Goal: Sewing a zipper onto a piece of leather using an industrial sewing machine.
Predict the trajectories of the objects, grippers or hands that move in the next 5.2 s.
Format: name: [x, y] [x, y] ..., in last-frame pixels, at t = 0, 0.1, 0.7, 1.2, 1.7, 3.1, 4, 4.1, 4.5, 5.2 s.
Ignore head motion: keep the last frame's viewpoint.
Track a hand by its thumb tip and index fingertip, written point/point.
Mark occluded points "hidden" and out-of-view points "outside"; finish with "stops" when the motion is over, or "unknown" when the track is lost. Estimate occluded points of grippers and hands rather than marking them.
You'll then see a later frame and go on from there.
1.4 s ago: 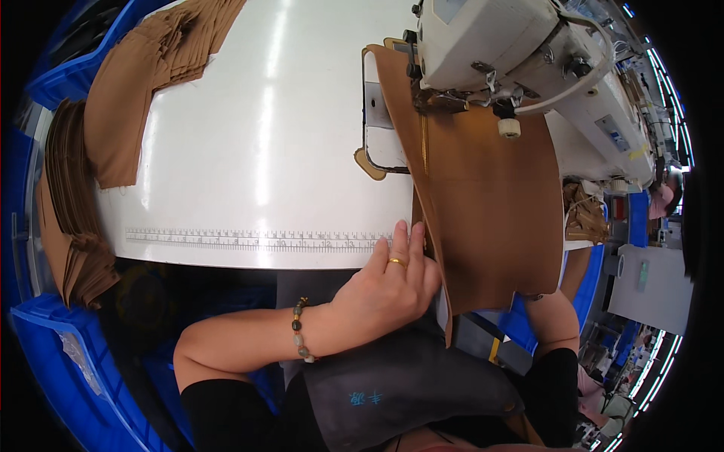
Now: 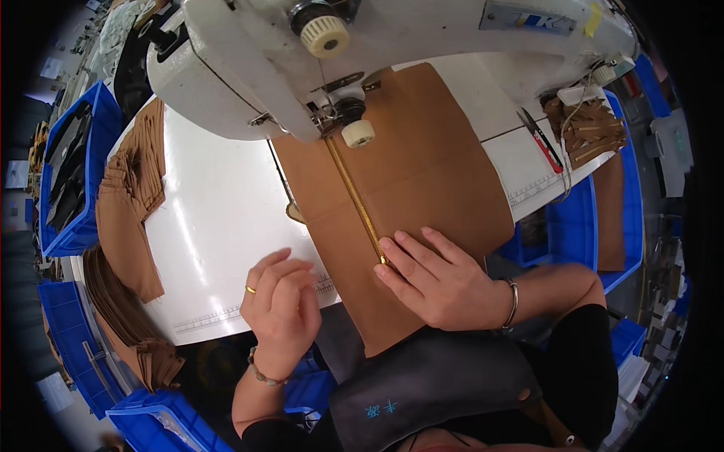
brown leather panel with gold zipper: [390, 192] [389, 193] [393, 187] [394, 185] [392, 164] [392, 143] [403, 106] stops
left hand: [314, 280]/[318, 262] [342, 258]/[332, 226] [381, 282]/[346, 207] [380, 281]/[352, 209] [367, 250]/[337, 179] [362, 241]/[341, 187] [344, 192]/[325, 154] [343, 192]/[324, 154] [344, 190]/[325, 152] [359, 217]/[331, 164]
right hand: [410, 290]/[388, 265] [408, 290]/[390, 265] [400, 270]/[369, 203] [403, 266]/[372, 204] [391, 242]/[358, 176] [379, 224]/[363, 188] [367, 186]/[366, 160] [364, 184]/[359, 156] [368, 182]/[350, 147] [371, 203]/[363, 163]

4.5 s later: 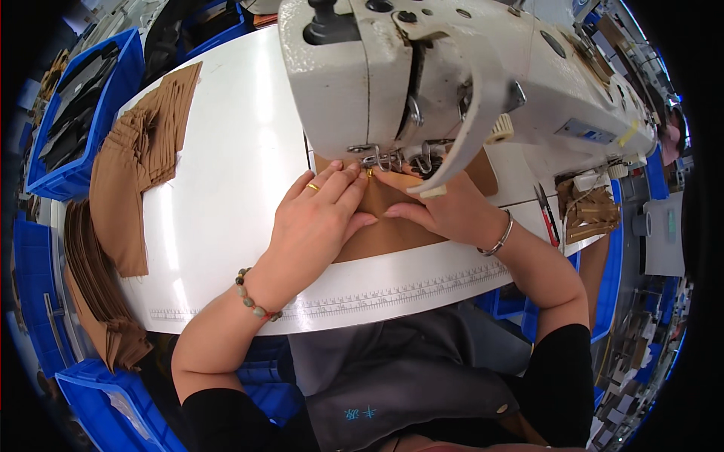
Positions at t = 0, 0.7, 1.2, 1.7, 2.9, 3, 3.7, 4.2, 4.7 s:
brown leather panel with gold zipper: [447, 156] [446, 158] [452, 154] [451, 151] [449, 183] [444, 202] stops
left hand: [368, 219]/[359, 178] [376, 248]/[362, 192] [371, 231]/[356, 176] [369, 226]/[353, 175] [362, 226]/[356, 175] [363, 231]/[356, 178] [366, 243]/[350, 188] [365, 230]/[349, 175] [365, 227]/[348, 176]
right hand: [392, 218]/[384, 180] [389, 238]/[391, 198] [387, 224]/[387, 182] [384, 221]/[388, 181] [390, 247]/[405, 206] [383, 269]/[394, 225] [384, 230]/[385, 184] [381, 222]/[381, 178] [387, 204]/[389, 176]

